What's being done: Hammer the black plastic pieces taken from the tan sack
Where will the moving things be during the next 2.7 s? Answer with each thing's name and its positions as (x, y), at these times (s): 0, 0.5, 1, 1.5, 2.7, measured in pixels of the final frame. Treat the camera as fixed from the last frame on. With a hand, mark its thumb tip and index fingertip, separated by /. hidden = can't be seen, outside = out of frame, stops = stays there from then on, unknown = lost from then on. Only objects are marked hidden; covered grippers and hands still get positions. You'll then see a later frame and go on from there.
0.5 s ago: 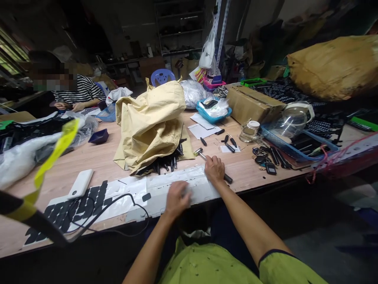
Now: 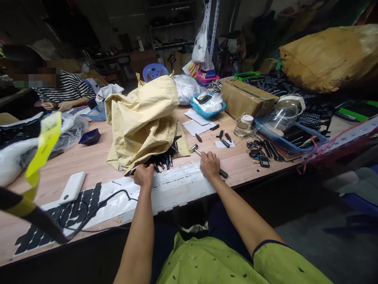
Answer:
small hammer with black handle: (209, 162) (208, 161) (198, 171) (193, 178) (208, 163)
black plastic piece: hidden (175, 176) (177, 175) (177, 174) (198, 219)
left hand: (150, 165)/(148, 166) (175, 177)/(176, 175) (177, 177)/(178, 174) (178, 177)/(179, 175) (194, 218)/(194, 214)
right hand: (202, 157)/(201, 154) (202, 157)/(200, 153) (198, 169)/(191, 164) (194, 180)/(185, 173) (202, 159)/(200, 155)

